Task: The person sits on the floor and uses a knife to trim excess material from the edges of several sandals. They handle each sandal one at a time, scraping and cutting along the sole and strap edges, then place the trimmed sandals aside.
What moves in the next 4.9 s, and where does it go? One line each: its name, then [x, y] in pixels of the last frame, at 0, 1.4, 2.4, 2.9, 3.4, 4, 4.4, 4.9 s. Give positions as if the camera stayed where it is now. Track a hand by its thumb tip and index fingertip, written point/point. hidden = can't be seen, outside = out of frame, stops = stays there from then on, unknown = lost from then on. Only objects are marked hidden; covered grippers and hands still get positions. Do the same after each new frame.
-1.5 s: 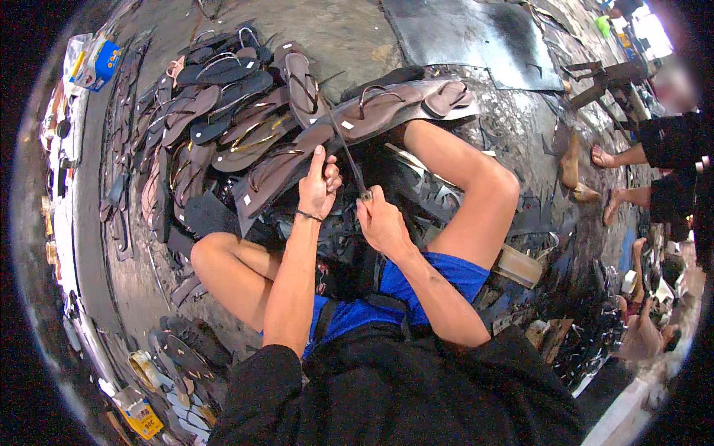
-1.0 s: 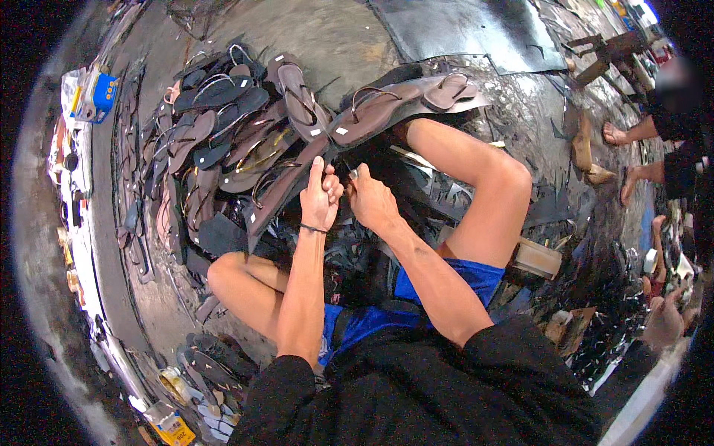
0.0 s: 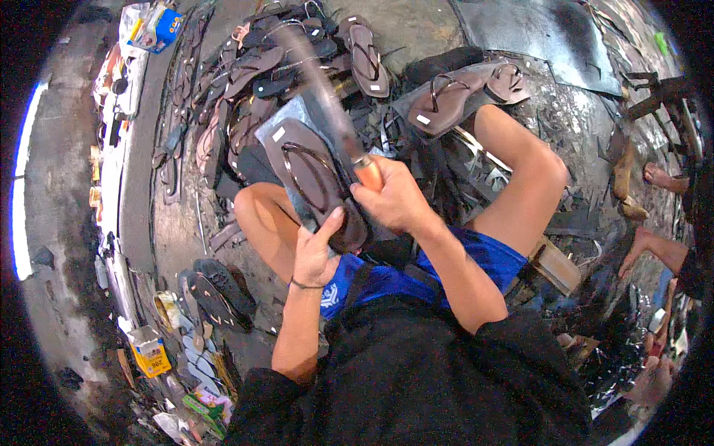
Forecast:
long knife with orange handle: [332, 109] [334, 235] [348, 230] [360, 246] [357, 231] [328, 157] [329, 226] [310, 234]
brown flip-flop sandal: [312, 181] [298, 192] [323, 212] [336, 231] [332, 229] [340, 250] [310, 276] [323, 297]
left hand: [338, 211]/[342, 195] [304, 228]/[315, 208] [321, 221]/[333, 204] [343, 241]/[335, 228] [338, 242]/[332, 226] [363, 282]/[338, 252] [254, 211]/[269, 199] [288, 238]/[292, 222]
right hand: [353, 190]/[357, 172] [410, 274]/[411, 248] [415, 288]/[419, 262] [408, 285]/[412, 269] [395, 270]/[399, 252] [344, 217]/[359, 220] [404, 277]/[402, 253] [380, 273]/[379, 248]

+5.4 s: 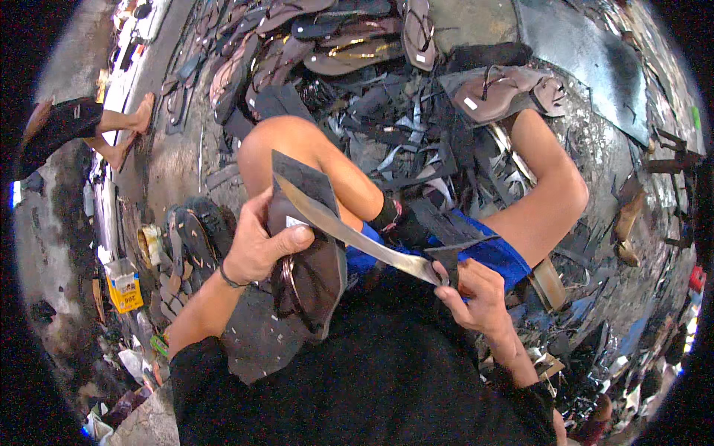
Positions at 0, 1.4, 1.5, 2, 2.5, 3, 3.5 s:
long knife with orange handle: [357, 240] [526, 126] [444, 80] [414, 201] [372, 212] [333, 182] [367, 238]
brown flip-flop sandal: [307, 265] [449, 157] [435, 153] [339, 164] [334, 199] [338, 196] [327, 206]
left hand: [303, 230]/[304, 192] [404, 239]/[395, 175] [374, 238]/[355, 145] [342, 172]/[352, 158] [341, 220]/[351, 202] [367, 233]/[363, 210] [320, 220]/[334, 208]
right hand: [435, 292]/[442, 268] [444, 195]/[444, 191] [435, 201]/[442, 184] [453, 281]/[463, 259] [416, 266]/[424, 249] [380, 238]/[397, 228] [422, 294]/[425, 274]

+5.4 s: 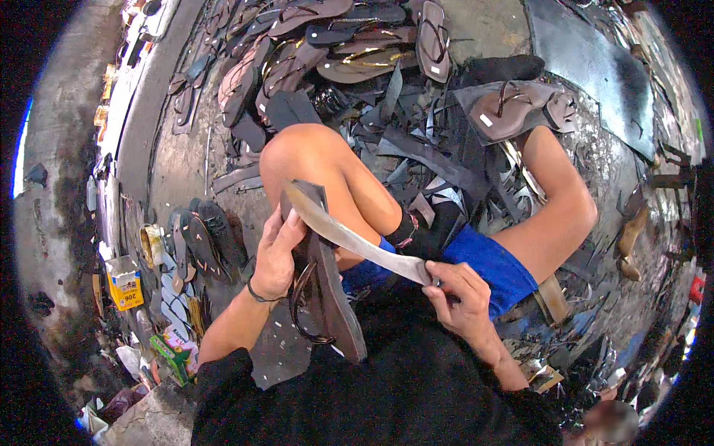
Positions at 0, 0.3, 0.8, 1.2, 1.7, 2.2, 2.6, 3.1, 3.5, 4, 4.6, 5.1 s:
long knife with orange handle: [366, 248] [357, 230] [385, 179] [489, 152] [429, 188] [404, 204] [532, 172] [501, 138] [491, 134] [489, 115] [483, 75] [446, 58]
brown flip-flop sandal: [326, 279] [332, 286] [341, 275] [348, 148] [346, 163] [347, 206] [259, 18] [308, 20] stops
brown flip-flop sandal: [508, 108] [508, 108] [508, 108] [508, 108] [508, 108] [508, 108] [508, 108] [445, 109] [424, 93] [434, 120] [428, 136] [350, 112]
brown flip-flop sandal: [562, 110] [562, 110] [562, 110] [562, 110] [562, 110] [562, 110] [562, 110] [542, 105] [526, 98] [530, 103] [544, 111] [544, 111]
left hand: [285, 209]/[310, 208] [325, 230]/[330, 208] [337, 234]/[358, 209] [373, 152]/[380, 135] [370, 167]/[390, 148] [381, 229]/[393, 206] [438, 99]/[450, 105] [400, 131]/[414, 122] [455, 90]/[464, 112] [471, 119]/[478, 134] [464, 143]/[470, 163] [359, 175]/[341, 122]
right hand: [422, 290]/[429, 266] [433, 270]/[439, 240] [424, 190]/[416, 168] [494, 244]/[508, 221] [455, 267]/[471, 247] [446, 268]/[453, 249] [516, 236]/[513, 221] [485, 185]/[489, 176] [471, 182]/[475, 178] [463, 169]/[477, 169] [467, 116]/[470, 114] [417, 154]/[415, 127]

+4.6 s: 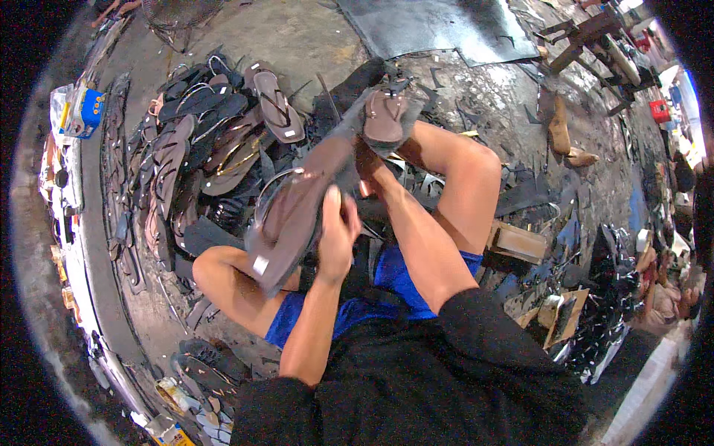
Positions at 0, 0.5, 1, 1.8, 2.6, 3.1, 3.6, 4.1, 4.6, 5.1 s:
long knife with orange handle: [335, 109] [263, 145] [331, 203] [321, 173] [321, 256] [304, 291] [261, 292] [246, 276] [234, 233] [255, 245]
brown flip-flop sandal: [296, 212] [210, 252] [250, 237] [253, 281] [236, 270] [245, 288] [248, 294] [245, 290] [249, 297] [262, 292]
left hand: [334, 192]/[351, 205] [250, 285]/[222, 248] [258, 225]/[268, 214] [286, 307]/[297, 269] [254, 267]/[260, 245] [263, 304]/[265, 277] [264, 322]/[282, 292] [258, 316]/[269, 298] [268, 326]/[280, 309] [265, 334]/[279, 291]
right hand: [340, 156]/[345, 149] [285, 240]/[279, 214] [395, 266]/[394, 242] [321, 278]/[332, 268] [399, 295]/[394, 274] [373, 316]/[370, 296] [333, 319]/[331, 298] [315, 297]/[307, 276] [272, 248]/[270, 231] [314, 308]/[319, 291]

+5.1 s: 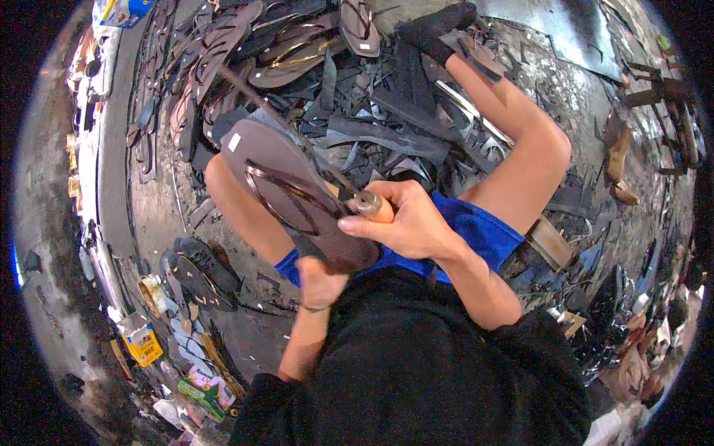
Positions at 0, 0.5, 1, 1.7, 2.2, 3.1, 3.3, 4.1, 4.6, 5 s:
long knife with orange handle: [301, 143] [321, 228] [286, 223] [345, 274] [272, 262] [375, 205] [353, 213] [337, 227] [290, 190] [258, 152]
brown flip-flop sandal: [296, 195] [273, 262] [296, 282] [304, 301] [328, 314] [290, 171] [294, 188] [288, 205] [293, 212] [286, 206]
left hand: [280, 248]/[307, 204] [199, 200]/[225, 188] [239, 225]/[247, 205] [299, 281]/[298, 239] [344, 314]/[342, 256] [303, 198]/[309, 175] [312, 225]/[323, 200] [290, 240]/[306, 224] [298, 247]/[316, 238] [287, 239]/[307, 226]
right hand: [348, 231]/[357, 214] [403, 272]/[396, 246] [377, 257]/[371, 230] [435, 290]/[425, 267] [368, 283]/[359, 254] [432, 269]/[437, 246] [412, 269]/[417, 245] [402, 269]/[401, 248] [352, 226]/[351, 209] [317, 178]/[309, 154]

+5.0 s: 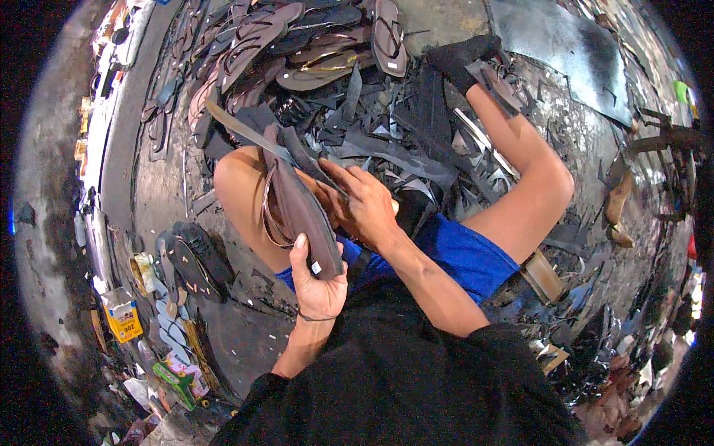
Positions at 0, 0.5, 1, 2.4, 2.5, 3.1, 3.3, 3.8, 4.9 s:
long knife with orange handle: [279, 151] [265, 101] [336, 250] [317, 242] [309, 235] [289, 102] [316, 116] [361, 167] [394, 95]
brown flip-flop sandal: [299, 206] [305, 249] [289, 287] [304, 286] [304, 285] [296, 190] [288, 205] [329, 195] hidden
brown flip-flop sandal: [499, 87] [499, 87] [499, 87] [499, 87] [499, 87] [499, 87] [499, 87] [499, 87] [391, 68]
left hand: [295, 239]/[317, 229] [275, 197]/[288, 184] [231, 210]/[273, 210] [306, 252]/[305, 209] [309, 250]/[312, 215] [325, 247]/[306, 191] [313, 266]/[345, 239] [342, 199]/[352, 184] [408, 157]/[409, 145]
right hand: [331, 184]/[328, 161] [340, 198]/[335, 175] [397, 291]/[397, 267] [413, 270]/[411, 236] [408, 262]/[403, 228] [389, 196]/[352, 163] [391, 211]/[369, 173] [414, 237]/[419, 215] [430, 178]/[446, 161]

